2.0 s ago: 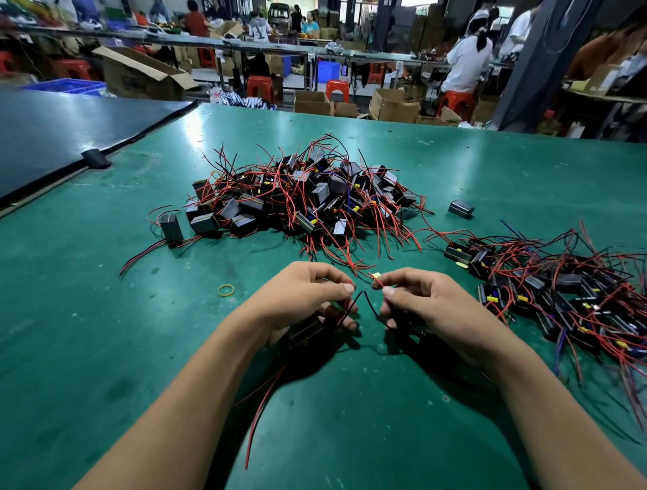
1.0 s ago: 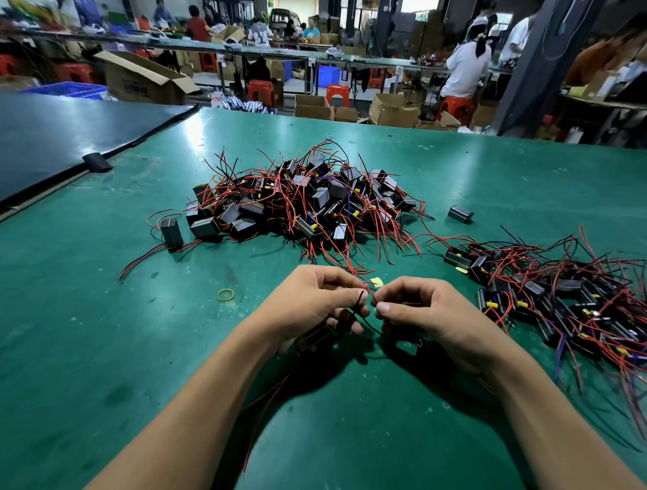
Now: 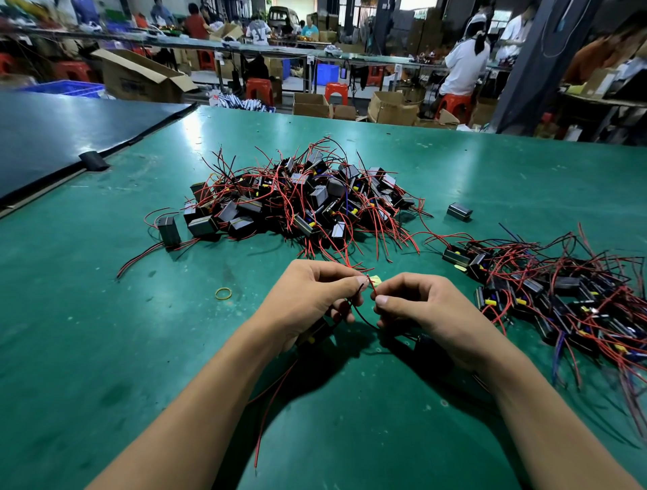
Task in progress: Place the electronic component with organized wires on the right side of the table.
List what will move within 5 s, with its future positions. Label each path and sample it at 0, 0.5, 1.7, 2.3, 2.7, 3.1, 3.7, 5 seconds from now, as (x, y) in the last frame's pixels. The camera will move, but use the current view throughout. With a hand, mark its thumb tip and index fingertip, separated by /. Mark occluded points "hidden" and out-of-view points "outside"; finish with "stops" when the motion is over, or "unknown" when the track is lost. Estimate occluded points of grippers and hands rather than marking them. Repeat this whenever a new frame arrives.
black box component with red and black wires: (407, 328) (406, 329) (431, 351) (435, 356) (435, 354) (433, 356) (436, 356) (439, 356)
left hand: (364, 282)/(369, 287) (367, 282)/(371, 287) (367, 283)/(372, 289) (368, 293)/(373, 296) (368, 295)/(373, 301) (373, 306)/(375, 306) (365, 297)/(367, 302) (364, 294)/(371, 299)
right hand: (376, 302)/(374, 300) (375, 305)/(373, 303) (375, 279)/(377, 284) (376, 290)/(376, 286) (377, 295)/(377, 293) (375, 303)/(383, 315) (373, 305)/(374, 293) (376, 302)/(377, 290)

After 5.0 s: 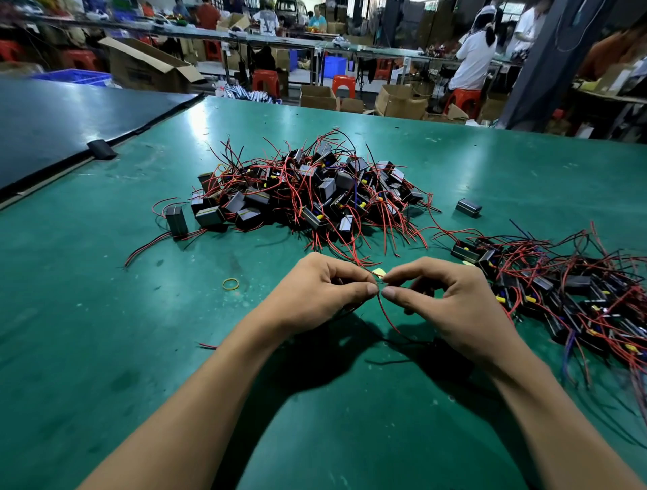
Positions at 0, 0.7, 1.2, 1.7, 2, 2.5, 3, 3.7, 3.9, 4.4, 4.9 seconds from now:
left hand: (371, 288)/(377, 293) (374, 288)/(381, 293) (376, 293)/(377, 293) (373, 289)/(374, 293) (373, 291)/(377, 297) (370, 292)/(371, 298) (369, 284)/(376, 288) (355, 295)/(369, 288) (369, 308)/(370, 283) (363, 284)/(365, 278) (370, 268)/(376, 264)
right hand: (383, 296)/(384, 284) (380, 291)/(379, 287) (381, 294)/(386, 305) (382, 299)/(381, 290) (381, 293)/(380, 292) (382, 291)/(382, 290) (379, 281)/(381, 288) (371, 305)/(381, 298) (365, 322)/(375, 305) (384, 298)/(389, 299) (381, 294)/(380, 293)

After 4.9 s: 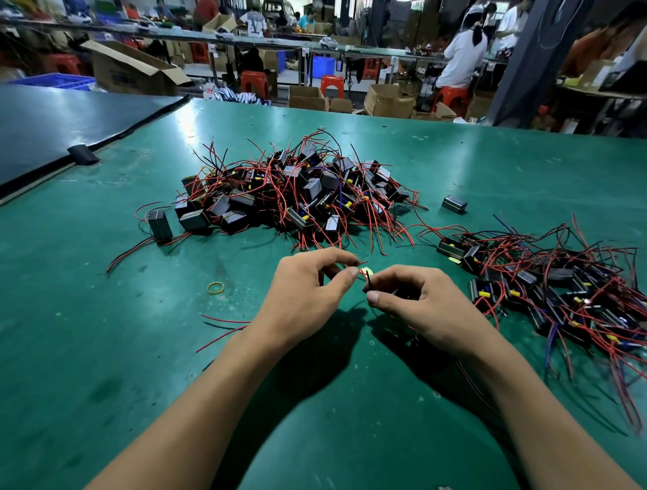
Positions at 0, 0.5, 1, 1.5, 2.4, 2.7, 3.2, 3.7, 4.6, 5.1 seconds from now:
left hand: (355, 268)/(361, 263) (361, 279)/(361, 283) (349, 278)/(345, 289) (357, 279)/(354, 289) (361, 274)/(367, 271) (361, 273)/(368, 272) (361, 274)/(368, 272) (364, 276)/(370, 275) (372, 282)/(370, 284) (372, 283)/(376, 278)
right hand: (367, 293)/(366, 292) (363, 296)/(357, 295) (363, 291)/(365, 298) (363, 285)/(363, 284) (369, 279)/(369, 280) (370, 278)/(370, 279) (372, 282)/(376, 270) (371, 283)/(375, 275) (371, 272)/(375, 289) (375, 269)/(377, 290)

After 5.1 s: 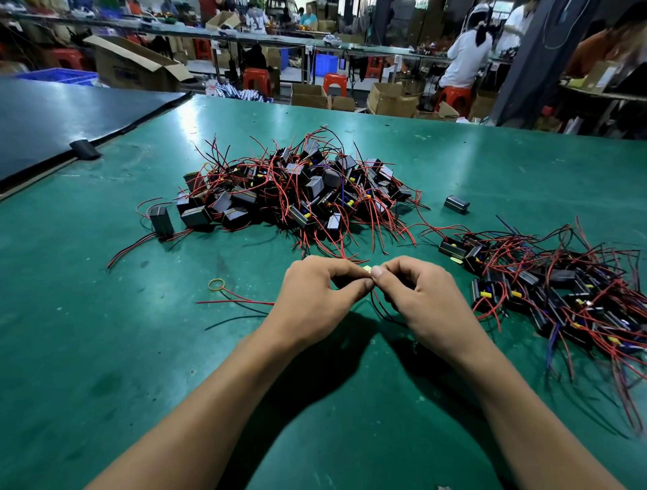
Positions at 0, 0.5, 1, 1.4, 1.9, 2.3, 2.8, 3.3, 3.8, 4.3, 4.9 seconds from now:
left hand: (372, 280)/(376, 276) (376, 287)/(371, 289) (371, 283)/(372, 275) (371, 286)/(371, 280) (374, 284)/(376, 283) (370, 283)/(370, 280) (369, 283)/(371, 278) (370, 282)/(373, 277) (377, 288)/(378, 285) (372, 282)/(371, 280) (373, 284)/(375, 286)
right hand: (375, 267)/(377, 288) (374, 278)/(381, 300) (373, 289)/(367, 275) (370, 287)/(368, 281) (372, 280)/(379, 297) (379, 284)/(380, 275) (373, 288)/(369, 273) (371, 283)/(371, 280) (375, 281)/(381, 296) (371, 292)/(370, 283) (371, 279)/(380, 297)

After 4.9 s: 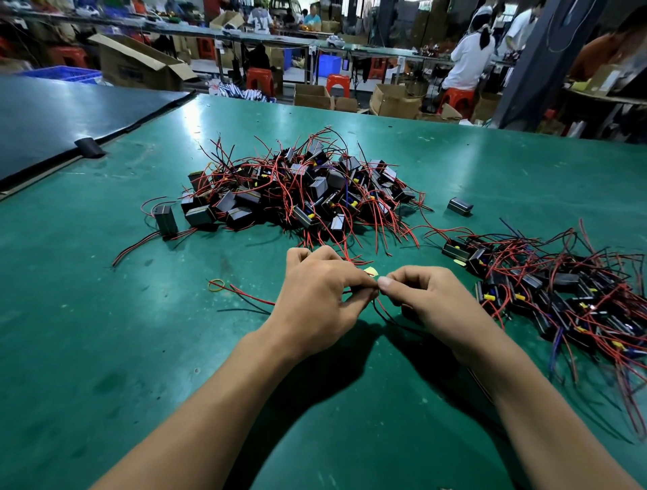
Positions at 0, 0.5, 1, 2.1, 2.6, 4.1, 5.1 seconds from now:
left hand: (379, 285)/(380, 287) (375, 281)/(376, 279) (372, 282)/(378, 280) (374, 281)/(374, 279) (377, 281)/(378, 279) (373, 279)/(376, 276) (356, 275)/(353, 249)
right hand: (376, 280)/(385, 298) (377, 288)/(376, 280) (376, 284)/(376, 277) (372, 293)/(374, 279) (376, 284)/(382, 289) (374, 281)/(374, 275) (410, 270)/(412, 281)

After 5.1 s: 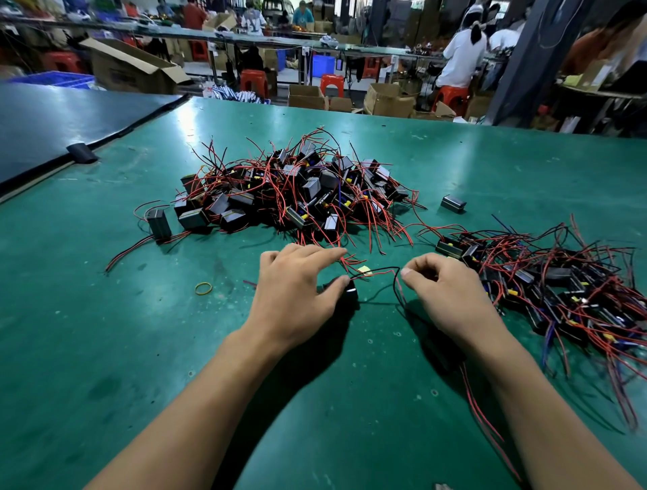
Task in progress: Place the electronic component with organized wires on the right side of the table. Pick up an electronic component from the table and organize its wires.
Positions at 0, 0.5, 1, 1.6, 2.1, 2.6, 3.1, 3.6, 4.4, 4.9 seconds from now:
black box component with red and black wires: (346, 291) (385, 285) (410, 291) hidden hidden hidden (465, 283) stops
black box component with red and black wires: (445, 352) (442, 346) hidden hidden hidden hidden (513, 326) stops
small black component with red wires: hidden hidden hidden hidden hidden hidden hidden (350, 200) (333, 206) (292, 266)
left hand: (349, 275)/(346, 249) (365, 301)/(370, 289) (348, 300)/(365, 289) (348, 299)/(362, 293) (344, 304)/(361, 303) (345, 302)/(361, 303) (326, 277)/(340, 272) (314, 269)/(325, 263) (301, 232)/(321, 249) (300, 248)/(311, 245)
right hand: (403, 268)/(405, 280) (394, 262)/(391, 253) (373, 274)/(396, 293) (369, 268)/(370, 275) (406, 273)/(410, 281) (441, 280)/(441, 282) (367, 263)/(370, 268) (340, 210)/(349, 190) (331, 220)/(329, 195) (327, 211)/(313, 208)

